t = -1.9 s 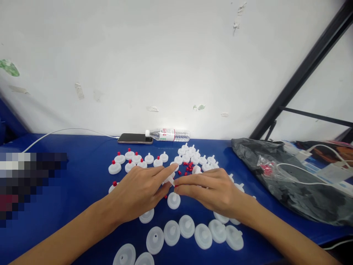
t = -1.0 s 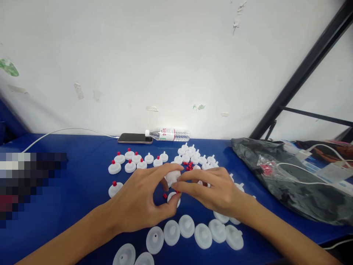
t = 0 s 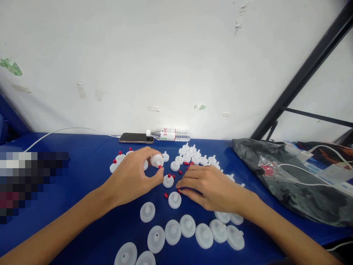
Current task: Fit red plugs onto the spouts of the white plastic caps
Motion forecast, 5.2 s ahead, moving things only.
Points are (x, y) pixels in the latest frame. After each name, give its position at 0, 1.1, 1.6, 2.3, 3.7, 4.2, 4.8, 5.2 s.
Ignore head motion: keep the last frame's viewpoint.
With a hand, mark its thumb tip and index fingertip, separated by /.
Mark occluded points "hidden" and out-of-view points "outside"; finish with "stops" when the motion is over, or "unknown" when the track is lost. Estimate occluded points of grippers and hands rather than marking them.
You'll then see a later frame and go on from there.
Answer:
white plastic cap with spout: (157, 160) (151, 181) (152, 178) hidden hidden hidden hidden hidden
white plastic cap with spout: (147, 212) (147, 212) (152, 213) (163, 191) (158, 185) (161, 185) (164, 194) (163, 194)
white plastic cap with spout: (175, 199) (175, 199) (175, 200) (175, 199) (175, 184) (176, 183) (179, 186) (178, 188)
small red plug: (160, 167) hidden (151, 175) hidden hidden hidden hidden hidden
small red plug: (179, 191) (179, 184) (178, 188) (178, 192) (180, 186) (179, 190) (181, 201) (181, 204)
left hand: (162, 168)/(163, 163) (162, 172)/(157, 183) (149, 223)/(157, 208) (166, 201)/(168, 188) (171, 184)/(168, 194) (189, 193)/(185, 193) (193, 206)/(182, 207) (191, 210)/(181, 208)
right hand: (183, 193)/(178, 189) (183, 184)/(177, 182) (179, 196)/(174, 194) (178, 198)/(176, 193) (181, 190)/(176, 185) (183, 194)/(177, 188) (189, 198)/(179, 195) (187, 197)/(179, 196)

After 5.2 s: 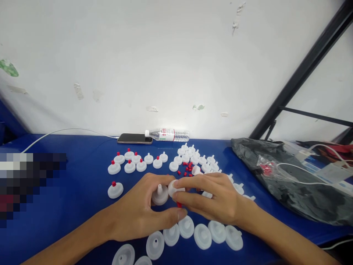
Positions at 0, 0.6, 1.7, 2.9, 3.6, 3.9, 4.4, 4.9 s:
white plastic cap with spout: (160, 195) (160, 197) (151, 183) (154, 188) (161, 175) (161, 168) (169, 178) (169, 182)
white plastic cap with spout: (176, 189) (176, 194) (179, 188) hidden (186, 187) stops
left hand: (188, 211)/(179, 209) (181, 217)/(179, 212) (172, 170)/(172, 190) (170, 179)/(171, 196) (165, 172)/(176, 167) (171, 171)/(174, 157) (178, 184)/(182, 171) (175, 189)/(183, 169)
right hand: (184, 198)/(177, 197) (183, 197)/(176, 202) (181, 184)/(179, 184) (184, 191)/(169, 194) (186, 181)/(175, 176) (189, 181)/(179, 181) (189, 179)/(182, 177) (187, 184)/(180, 183)

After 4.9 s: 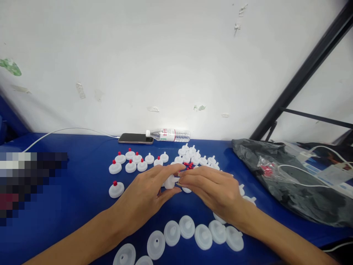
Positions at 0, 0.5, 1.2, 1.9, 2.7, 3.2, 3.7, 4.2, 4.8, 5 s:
white plastic cap with spout: (170, 182) (170, 175) (173, 183) (172, 191) (170, 189) (161, 179) hidden hidden hidden hidden
left hand: (176, 189)/(184, 169) (181, 181)/(181, 161) (179, 199)/(189, 173) (178, 203)/(187, 208) (175, 197)/(184, 195) (167, 172)/(163, 176) (165, 171)/(165, 174) (167, 174)/(168, 178) (163, 175)/(168, 177) (163, 175)/(169, 177)
right hand: (188, 184)/(182, 183) (190, 185)/(180, 184) (184, 196)/(174, 195) (188, 197)/(175, 200) (185, 195)/(174, 196) (187, 173)/(179, 162) (184, 178)/(178, 175) (183, 181)/(181, 182) (184, 181)/(180, 183) (183, 182)/(179, 180)

